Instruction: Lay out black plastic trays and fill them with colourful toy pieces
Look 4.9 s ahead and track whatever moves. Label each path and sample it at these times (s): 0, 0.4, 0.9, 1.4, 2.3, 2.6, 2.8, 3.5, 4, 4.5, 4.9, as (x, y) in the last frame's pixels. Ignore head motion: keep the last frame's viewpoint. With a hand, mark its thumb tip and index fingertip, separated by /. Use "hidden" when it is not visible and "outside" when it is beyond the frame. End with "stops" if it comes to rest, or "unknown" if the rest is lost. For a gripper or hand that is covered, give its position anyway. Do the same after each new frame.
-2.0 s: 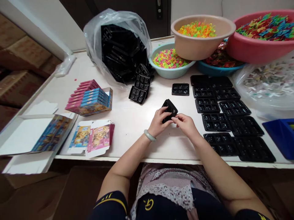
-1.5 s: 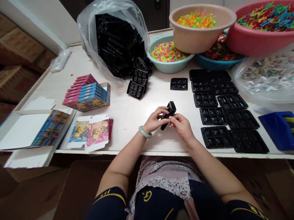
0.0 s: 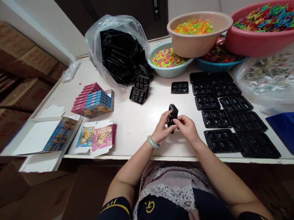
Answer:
stack of black plastic trays: (172, 116) (169, 119) (159, 121) (172, 123) (154, 121) (165, 132) (178, 140) (164, 135) (173, 115) (163, 120) (158, 124)
black plastic tray: hidden hidden hidden hidden (180, 131) (190, 124) stops
black plastic tray: hidden hidden hidden hidden hidden hidden hidden (180, 144) (190, 130) (188, 128) (184, 137)
left hand: (176, 126)/(174, 112) (166, 126)/(164, 113) (162, 128)/(160, 114) (178, 137)/(177, 123) (153, 125)/(152, 116) (166, 143)/(166, 129) (182, 154)/(183, 139) (161, 141)/(160, 130) (174, 116)/(172, 108) (164, 122)/(160, 112) (158, 127)/(156, 117)
right hand: (173, 120)/(176, 123) (173, 124)/(176, 128) (179, 114)/(181, 115) (177, 129)/(181, 128) (187, 130)/(189, 133) (191, 141)/(191, 138) (184, 147)/(184, 141) (193, 149)/(195, 152) (201, 146)/(201, 145) (192, 137)/(188, 134) (189, 145)/(186, 143)

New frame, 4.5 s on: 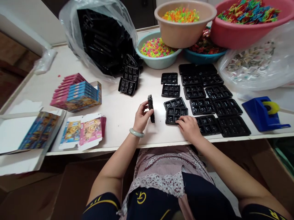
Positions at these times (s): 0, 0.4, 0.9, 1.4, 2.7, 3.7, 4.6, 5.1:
stack of black plastic trays: (151, 108) (147, 112) (170, 122) (172, 128) (168, 128) (166, 127) (139, 116) (159, 116)
black plastic tray: (176, 116) (173, 123) (174, 114) stops
black plastic tray: hidden hidden hidden hidden hidden hidden (183, 139) (178, 134)
left hand: (152, 110)/(148, 101) (147, 115)/(144, 106) (173, 135)/(175, 122) (172, 137)/(175, 125) (170, 134)/(171, 121) (169, 133)/(169, 121) (136, 114)/(133, 109) (159, 113)/(157, 108)
right hand: (179, 124)/(176, 122) (177, 131)/(174, 130) (175, 129)/(176, 131) (173, 131)/(175, 134) (170, 128)/(172, 132) (169, 125)/(169, 130) (188, 146)/(188, 148) (183, 146)/(175, 142)

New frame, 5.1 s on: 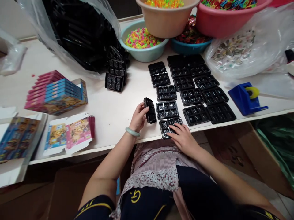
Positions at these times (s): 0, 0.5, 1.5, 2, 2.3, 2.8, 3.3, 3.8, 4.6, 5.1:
stack of black plastic trays: (150, 111) (146, 96) (132, 74) (109, 71) (123, 77) (130, 84) (132, 88) (108, 90) (137, 98) (130, 97)
black plastic tray: (171, 127) (173, 121) (174, 126) stops
black plastic tray: hidden hidden hidden hidden hidden hidden hidden (138, 88) (137, 79) (137, 79)
left hand: (149, 107)/(147, 103) (144, 93)/(142, 90) (130, 67)/(130, 68) (111, 68)/(108, 66) (127, 79)/(124, 72) (131, 85)/(131, 79) (132, 88)/(133, 84) (105, 87)/(102, 85) (137, 99)/(138, 94) (126, 97)/(125, 94)
right hand: (175, 138)/(168, 135) (175, 122)/(171, 119) (150, 79)/(152, 73) (133, 78)/(132, 77) (123, 74)/(127, 75) (128, 80)/(135, 84) (131, 83)/(135, 87) (141, 82)/(145, 86) (137, 91)/(140, 95) (141, 90)/(145, 94)

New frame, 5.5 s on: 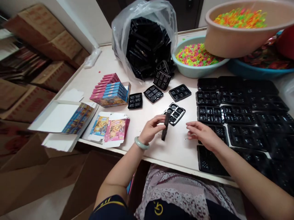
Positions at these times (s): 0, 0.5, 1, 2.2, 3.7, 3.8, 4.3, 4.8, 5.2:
stack of black plastic trays: (165, 126) (179, 135) (153, 127) (186, 138) (148, 140) (148, 142) (152, 139) (151, 134) (147, 127)
black plastic tray: (180, 92) (180, 92) (180, 92) (180, 92) (180, 92) (180, 92) (180, 92) (180, 92) (184, 85)
black plastic tray: (175, 114) (175, 114) (175, 114) (175, 114) (175, 114) (175, 114) (166, 107) (167, 104) (167, 102)
black plastic tray: hidden hidden hidden hidden (182, 125) (179, 118) stops
left hand: (165, 127)/(165, 119) (179, 137)/(181, 129) (144, 127)/(146, 121) (163, 135)/(162, 132) (156, 138)/(155, 135) (156, 140)/(155, 137) (156, 143)/(156, 139) (154, 138)/(154, 134) (151, 126)/(151, 124)
right hand: (185, 125)/(186, 124) (182, 130)/(182, 132) (192, 143)/(192, 143) (192, 141)/(192, 144) (185, 136)/(185, 137) (184, 142)/(181, 139) (172, 111)/(171, 104) (174, 104)/(175, 101) (183, 90)/(181, 89)

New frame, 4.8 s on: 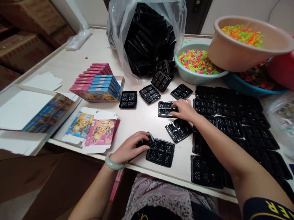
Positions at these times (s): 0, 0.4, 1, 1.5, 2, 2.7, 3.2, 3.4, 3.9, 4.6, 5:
stack of black plastic trays: (145, 141) (142, 132) (147, 133) (145, 138) (144, 147) (171, 160) (175, 161) (177, 161) (174, 164) stops
black plastic tray: (168, 109) (168, 108) (175, 105) (181, 103) (184, 103) (184, 103) (184, 103) (184, 103) (184, 101) (186, 101) (182, 104)
black plastic tray: (160, 152) (160, 152) (160, 152) (160, 152) (162, 152) (176, 136) (178, 137) (178, 136) (179, 136) (177, 139) (177, 139)
black plastic tray: (179, 130) (179, 130) (179, 130) (179, 130) (179, 130) (179, 130) (179, 130) (179, 130) (179, 130) (185, 116) (184, 120)
left hand: (149, 147)/(150, 142) (148, 132)/(148, 129) (151, 138)/(152, 134) (149, 144)/(150, 139) (148, 156)/(149, 149) (181, 184)/(181, 175) (173, 172)/(180, 166) (178, 176)/(184, 168) (175, 130)/(171, 117) (182, 109)/(179, 101) (156, 101)/(155, 93)
right hand: (173, 110)/(173, 106) (182, 96)/(180, 94) (177, 101)/(178, 99) (181, 108)/(178, 101) (166, 142)/(164, 131) (181, 135)/(176, 127) (183, 138)/(178, 131) (183, 138)/(179, 131) (185, 107)/(182, 100) (190, 100)/(186, 95) (165, 86)/(169, 82)

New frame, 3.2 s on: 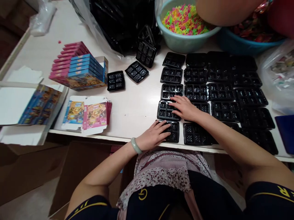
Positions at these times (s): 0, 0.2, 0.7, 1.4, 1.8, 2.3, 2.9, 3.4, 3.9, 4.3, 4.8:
black plastic tray: (137, 71) (137, 71) (137, 71) (137, 71) (135, 71) (130, 71) (127, 69) stops
stack of black plastic trays: (146, 54) (146, 54) (146, 54) (146, 54) (143, 55) (142, 56) (143, 77) (142, 84) (142, 84) (146, 84) (141, 82)
black plastic tray: hidden hidden hidden hidden hidden hidden hidden hidden (128, 85) (111, 98) (113, 99)
left hand: (165, 139)/(171, 133) (169, 141)/(175, 134) (162, 102)/(158, 91) (168, 81)/(165, 73) (143, 79)/(140, 70) (140, 80)/(137, 73) (140, 70)/(144, 69) (149, 91)/(144, 81) (133, 84)/(129, 78) (134, 97)/(132, 88) (148, 90)/(145, 83)
right hand: (173, 110)/(168, 104) (173, 110)/(169, 105) (173, 79)/(169, 72) (178, 71)/(174, 67) (150, 60)/(154, 54) (147, 61)/(150, 56) (151, 71)/(146, 67) (146, 84)/(149, 82) (145, 79)/(151, 82) (151, 78)/(154, 79) (145, 84)/(149, 86)

